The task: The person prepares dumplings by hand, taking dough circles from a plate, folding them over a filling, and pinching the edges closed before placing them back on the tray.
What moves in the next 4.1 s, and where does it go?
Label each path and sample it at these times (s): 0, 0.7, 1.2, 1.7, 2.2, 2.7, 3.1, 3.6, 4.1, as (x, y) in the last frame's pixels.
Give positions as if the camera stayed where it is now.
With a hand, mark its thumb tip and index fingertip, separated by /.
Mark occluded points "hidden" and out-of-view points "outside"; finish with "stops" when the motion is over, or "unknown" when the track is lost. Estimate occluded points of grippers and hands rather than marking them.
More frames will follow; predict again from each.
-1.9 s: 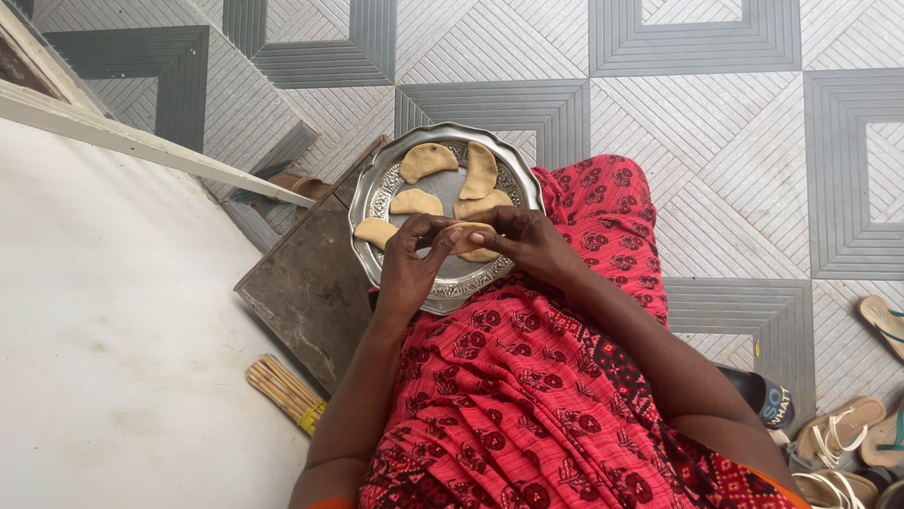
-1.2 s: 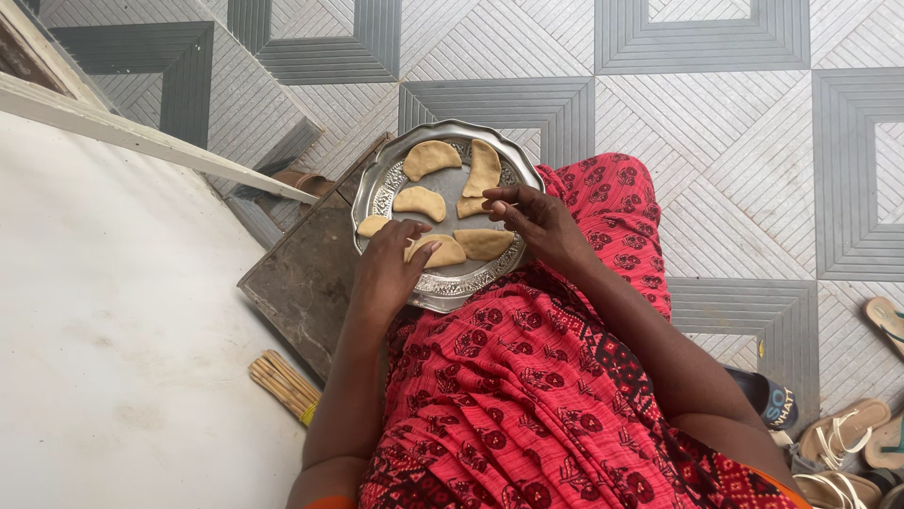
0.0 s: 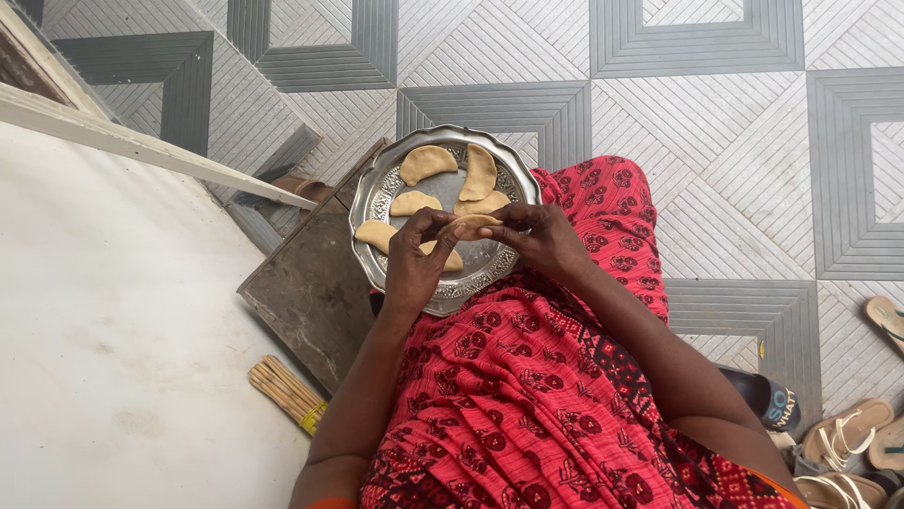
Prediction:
right hand: (485, 233)/(481, 224) (485, 230)/(478, 221) (479, 227)/(476, 204) (487, 220)/(482, 210) stops

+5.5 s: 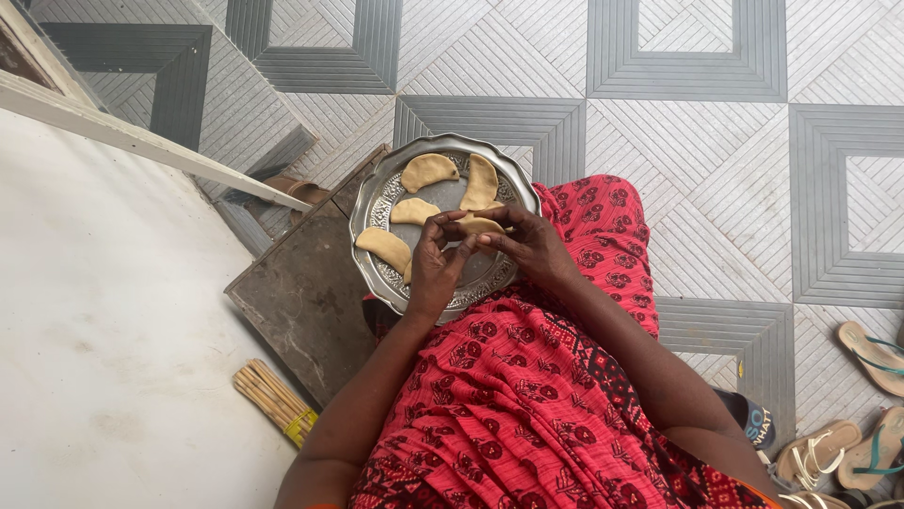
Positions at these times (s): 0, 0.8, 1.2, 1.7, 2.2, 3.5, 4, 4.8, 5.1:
half-moon dough dumpling: (477, 228) (472, 231) (465, 226) (484, 245) stops
half-moon dough dumpling: (487, 211) (487, 211) (487, 211) (487, 211) (471, 220) (456, 225) (457, 222) (467, 225) (472, 216)
half-moon dough dumpling: (482, 182) (482, 182) (482, 182) (482, 182) (482, 182) (471, 221) (502, 195) (475, 177) (475, 177)
left hand: (477, 241)/(465, 214) (457, 231)/(454, 218) (448, 229)/(446, 223) (445, 228)/(443, 221) (452, 231)/(450, 224) (459, 236)/(453, 208) (448, 230)/(448, 214) (459, 229)/(461, 217) (460, 229)/(453, 216)
right hand: (487, 237)/(481, 218) (493, 229)/(487, 223) (493, 229)/(488, 221) (504, 227)/(509, 222) (486, 229)/(491, 220) (494, 213)/(480, 214) (524, 188)/(503, 194) (491, 218)/(483, 207) (496, 217)/(488, 201)

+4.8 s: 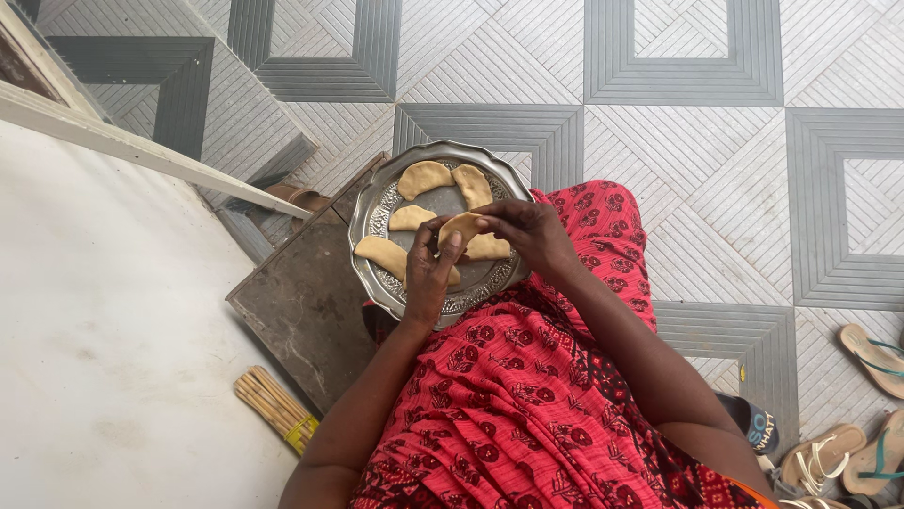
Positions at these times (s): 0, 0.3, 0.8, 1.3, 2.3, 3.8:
half-moon dough dumpling: (462, 229) (467, 221) (477, 231) (472, 233) (383, 242) (349, 260)
left hand: (454, 234)/(456, 222) (455, 234)/(448, 221) (458, 238)/(460, 233) (462, 238)/(462, 226) (447, 229)/(447, 222) (472, 223)/(465, 205)
right hand: (486, 223)/(478, 212) (491, 222)/(483, 206) (487, 233)/(480, 216) (482, 234)/(477, 222) (597, 241)/(595, 208) (498, 205)/(497, 198)

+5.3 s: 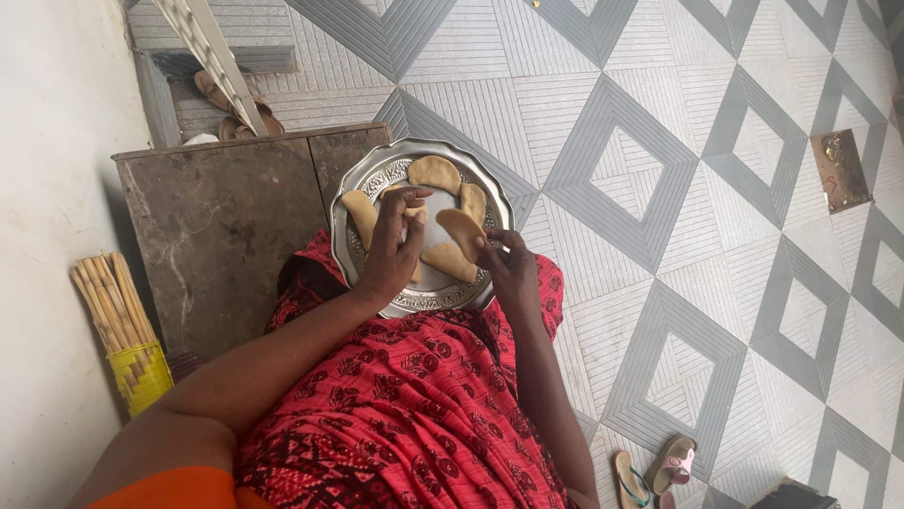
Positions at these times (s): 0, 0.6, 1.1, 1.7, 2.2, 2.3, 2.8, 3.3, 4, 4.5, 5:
small piece of dough: (411, 209) (406, 211) (465, 227) (469, 238) (481, 225) (465, 220) (514, 250) (566, 303) (504, 278) (495, 272) (487, 266)
left hand: (427, 218)/(430, 197) (409, 220)/(419, 200) (453, 232)/(454, 210) (466, 235)/(463, 226) (455, 214)/(466, 208) (447, 200)/(471, 200) (521, 254)/(552, 217) (542, 300)/(561, 236) (523, 231)/(535, 185) (521, 231)/(552, 201) (489, 206)/(516, 178)
right hand: (479, 240)/(480, 234) (475, 239)/(474, 228) (468, 243)/(476, 222) (481, 240)/(480, 234) (482, 242)/(483, 227) (476, 251)/(480, 225) (545, 245)/(535, 199) (626, 242)/(583, 174) (564, 300)/(553, 201) (565, 237)/(566, 188) (614, 266)/(582, 190)

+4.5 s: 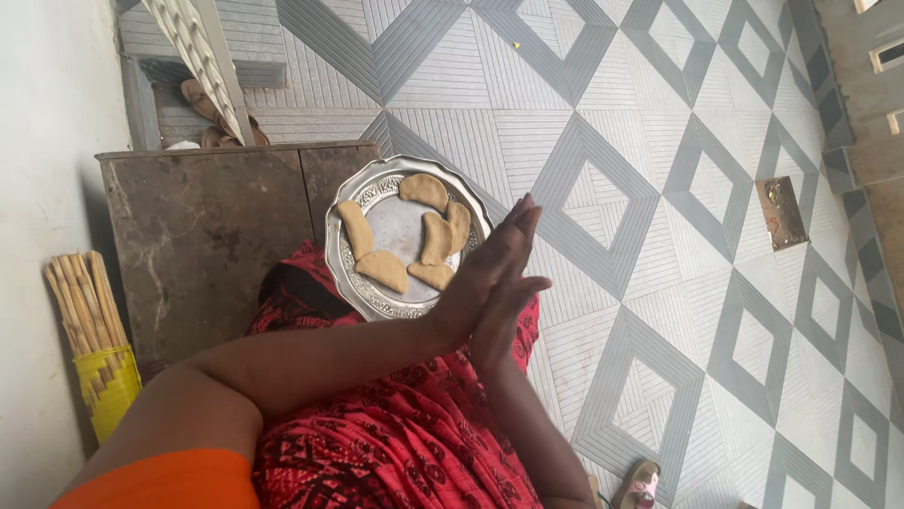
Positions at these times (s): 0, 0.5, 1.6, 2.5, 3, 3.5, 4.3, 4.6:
small piece of dough: (481, 275) (472, 271) hidden hidden hidden hidden (488, 266) (494, 309)
left hand: (506, 239)/(530, 216) (475, 217)/(498, 194) (480, 242)/(513, 239) (481, 259)/(503, 233) (407, 189)/(456, 181) (450, 229)/(479, 233) (462, 218)/(475, 242) (476, 226)/(493, 238)
right hand: (537, 252)/(541, 206) (587, 273)/(557, 207) (507, 236)/(522, 185) (475, 267)/(465, 197) (476, 262)/(459, 251) (560, 263)/(515, 278) (547, 263)/(515, 235) (533, 255)/(496, 263)

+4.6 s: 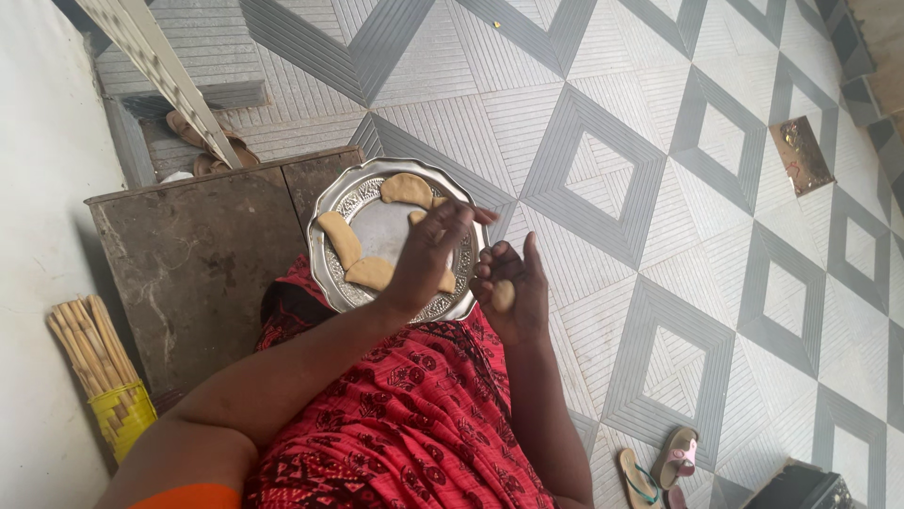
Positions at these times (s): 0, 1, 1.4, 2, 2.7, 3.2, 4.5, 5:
small piece of dough: (503, 296) hidden hidden (458, 250) (463, 248) (451, 250) (464, 247) (463, 250)
left hand: (464, 216)/(486, 225) (428, 290)/(439, 262) (434, 269)/(434, 252) (466, 243)/(468, 232) (472, 268)/(470, 240) (457, 238)/(446, 211) (458, 256)/(452, 241) (463, 251)/(463, 236)
right hand: (537, 234)/(498, 248) (474, 242)/(448, 240) (483, 241)/(452, 239) (472, 245)/(445, 264) (535, 247)/(455, 227) (457, 267)/(457, 236) (472, 262)/(472, 245) (465, 260)/(461, 247)

